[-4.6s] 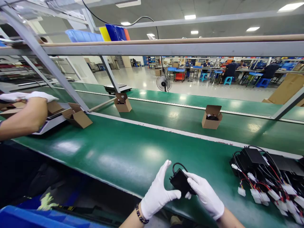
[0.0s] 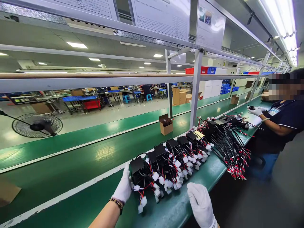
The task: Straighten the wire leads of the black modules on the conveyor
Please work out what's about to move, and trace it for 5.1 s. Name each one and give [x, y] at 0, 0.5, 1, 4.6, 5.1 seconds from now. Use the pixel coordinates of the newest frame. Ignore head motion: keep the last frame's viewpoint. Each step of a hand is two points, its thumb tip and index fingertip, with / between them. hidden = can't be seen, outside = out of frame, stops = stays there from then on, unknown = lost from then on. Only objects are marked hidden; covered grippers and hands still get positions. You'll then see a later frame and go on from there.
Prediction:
left hand: [128, 164]/[134, 166] [137, 162]/[144, 162] [136, 161]/[143, 161] unknown
right hand: [191, 193]/[188, 186] [198, 185]/[196, 181] [196, 182]/[194, 180] unknown

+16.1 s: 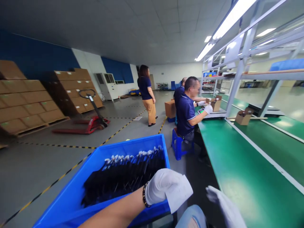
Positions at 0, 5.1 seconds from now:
left hand: [180, 181]/[183, 186] [290, 191]/outside

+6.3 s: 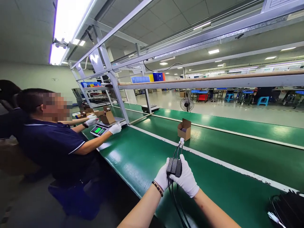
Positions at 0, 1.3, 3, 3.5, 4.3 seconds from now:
black module with long cable and white plug: [179, 168] [201, 167] [184, 178] [184, 184] [186, 187]
left hand: [170, 158]/[176, 162] [191, 172]/[186, 159] [191, 181]/[182, 178] [178, 175]/[182, 181] [188, 200]/[192, 187]
right hand: [171, 176]/[179, 155] [202, 160]/[203, 155] unknown

